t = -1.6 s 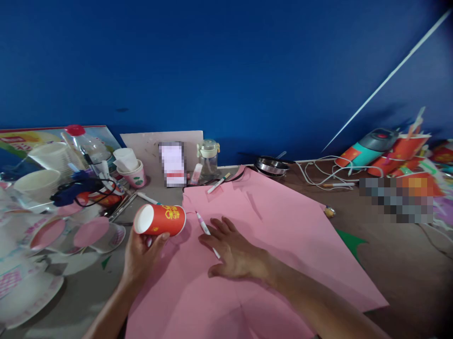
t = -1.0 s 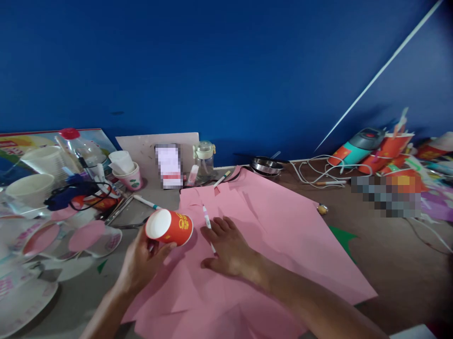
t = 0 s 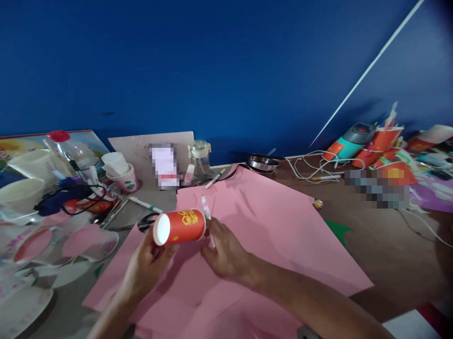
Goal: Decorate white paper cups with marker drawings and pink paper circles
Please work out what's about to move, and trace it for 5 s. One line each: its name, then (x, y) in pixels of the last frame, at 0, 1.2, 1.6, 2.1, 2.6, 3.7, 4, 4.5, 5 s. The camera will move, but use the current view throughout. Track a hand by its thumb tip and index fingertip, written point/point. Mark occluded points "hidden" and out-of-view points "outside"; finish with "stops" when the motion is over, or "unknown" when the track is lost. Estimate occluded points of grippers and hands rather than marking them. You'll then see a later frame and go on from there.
red paper cup: (180, 227) (176, 234) (168, 230) (166, 228) (183, 238) (191, 241) (194, 243) (191, 246) (191, 246)
left hand: (175, 242)/(167, 223) (178, 244)/(166, 220) (174, 235)/(160, 220) (171, 233)/(159, 218) (189, 246)/(175, 223) (189, 250)/(183, 228) (160, 228)/(162, 223) (170, 242)/(179, 236) (169, 244)/(179, 238)
right hand: (203, 244)/(197, 220) (200, 235)/(198, 218) (209, 236)/(197, 226) (215, 235)/(200, 224) (215, 236)/(200, 224) (193, 257)/(192, 217) (198, 257)/(195, 222) (199, 256)/(197, 226) (201, 253)/(200, 224)

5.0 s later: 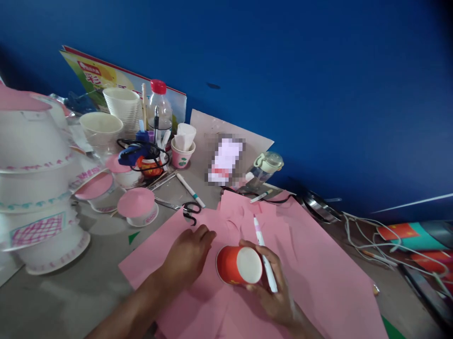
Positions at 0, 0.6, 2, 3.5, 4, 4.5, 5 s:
red paper cup: (239, 266) (240, 267) (238, 267) (250, 272) (248, 272) (294, 228) (281, 236)
white marker with pink tip: (265, 254) (264, 256) (257, 253) (273, 235) (260, 251) (319, 237) (307, 240)
pink paper sheet: (180, 275) (180, 275) (180, 275) (180, 275) (180, 275) (190, 272) (209, 282)
left hand: (206, 243)/(214, 240) (194, 255)/(213, 241) (200, 247)/(213, 242) (216, 244)/(217, 231) (220, 248)/(219, 230) (220, 267)/(224, 271) (225, 288)/(234, 287)
right hand: (251, 282)/(256, 247) (241, 293)/(256, 249) (237, 285)/(246, 247) (261, 265)/(265, 228) (253, 302)/(250, 255) (295, 243)/(310, 222) (282, 255)/(294, 226)

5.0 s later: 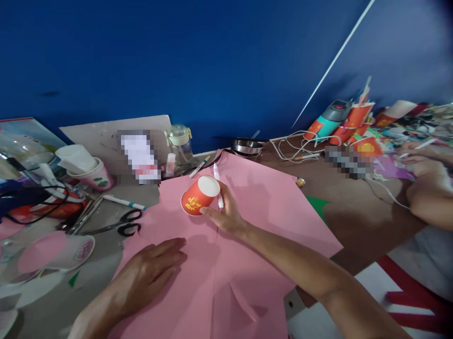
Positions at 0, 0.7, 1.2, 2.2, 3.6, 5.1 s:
red paper cup: (200, 195) (194, 213) (195, 219) (200, 223) (197, 227) (193, 222)
white marker with pink tip: (219, 186) (205, 195) (203, 198) (201, 199) stops
left hand: (175, 263)/(189, 256) (175, 252)/(179, 234) (174, 253)/(177, 233) (176, 256)/(177, 234) (174, 255)/(177, 234) (175, 250)/(175, 230)
right hand: (200, 210)/(209, 181) (194, 227)/(197, 195) (195, 233)/(195, 203) (203, 237)/(198, 208) (198, 244)/(195, 210) (198, 239)/(190, 205)

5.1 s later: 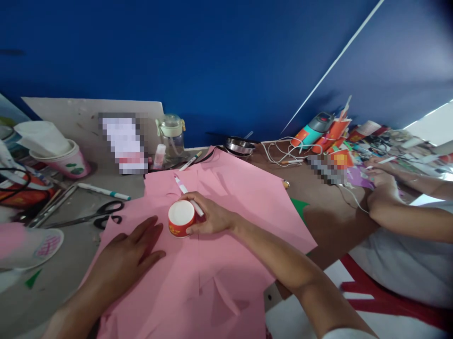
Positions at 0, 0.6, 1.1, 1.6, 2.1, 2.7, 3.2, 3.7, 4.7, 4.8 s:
white marker with pink tip: (189, 196) (188, 195) (185, 199) (180, 201) (182, 202) (185, 199) (189, 197) stops

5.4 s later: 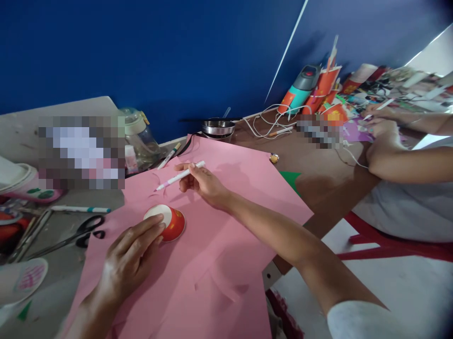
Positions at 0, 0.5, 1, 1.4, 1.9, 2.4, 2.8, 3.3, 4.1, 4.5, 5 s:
white marker with pink tip: (180, 176) (185, 179) (179, 186) (178, 188) (177, 191) (181, 192) (186, 195) (185, 223) (163, 274) (154, 267) (166, 278)
left hand: (156, 236)/(165, 225) (155, 236)/(165, 225) (155, 235)/(165, 225) (154, 236)/(165, 224) (155, 236)/(166, 224) (155, 236)/(166, 224) (154, 237)/(165, 225) (147, 240)/(164, 228) (138, 236)/(145, 211) (139, 235)/(147, 211) (138, 236)/(148, 215)
right hand: (189, 163)/(175, 170) (179, 179)/(181, 185) (174, 187)/(173, 190) (174, 191)/(171, 194) (172, 194)/(169, 196) (178, 195)/(175, 199) (184, 200)/(184, 203) (180, 234)/(175, 237) (167, 278)/(154, 272) (156, 270)/(151, 262) (169, 285)/(164, 281)

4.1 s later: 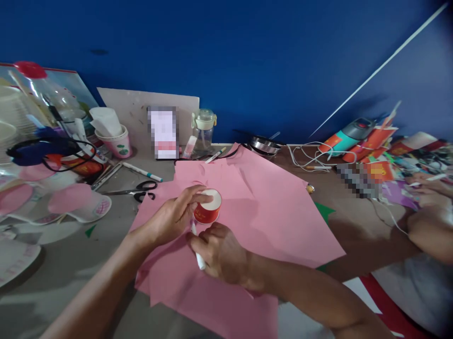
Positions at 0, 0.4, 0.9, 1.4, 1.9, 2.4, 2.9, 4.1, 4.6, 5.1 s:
white marker with pink tip: (197, 245) (190, 237) (198, 249) (237, 241) (242, 229) (236, 232) (235, 253) (197, 177) (191, 184) (195, 184)
left hand: (195, 204)/(205, 187) (196, 204)/(205, 188) (195, 204)/(206, 191) (196, 205)/(205, 190) (195, 204)/(206, 191) (195, 205)/(205, 191) (196, 204)/(205, 190) (213, 231)/(228, 213) (209, 230)/(228, 216) (209, 230)/(228, 215)
right hand: (200, 249)/(190, 240) (192, 240)/(188, 232) (201, 256)/(196, 251) (233, 242)/(225, 243) (237, 231)/(228, 229) (234, 238)/(227, 239) (235, 263)/(219, 259) (194, 174)/(196, 171) (188, 184)/(190, 181) (192, 183)/(193, 181)

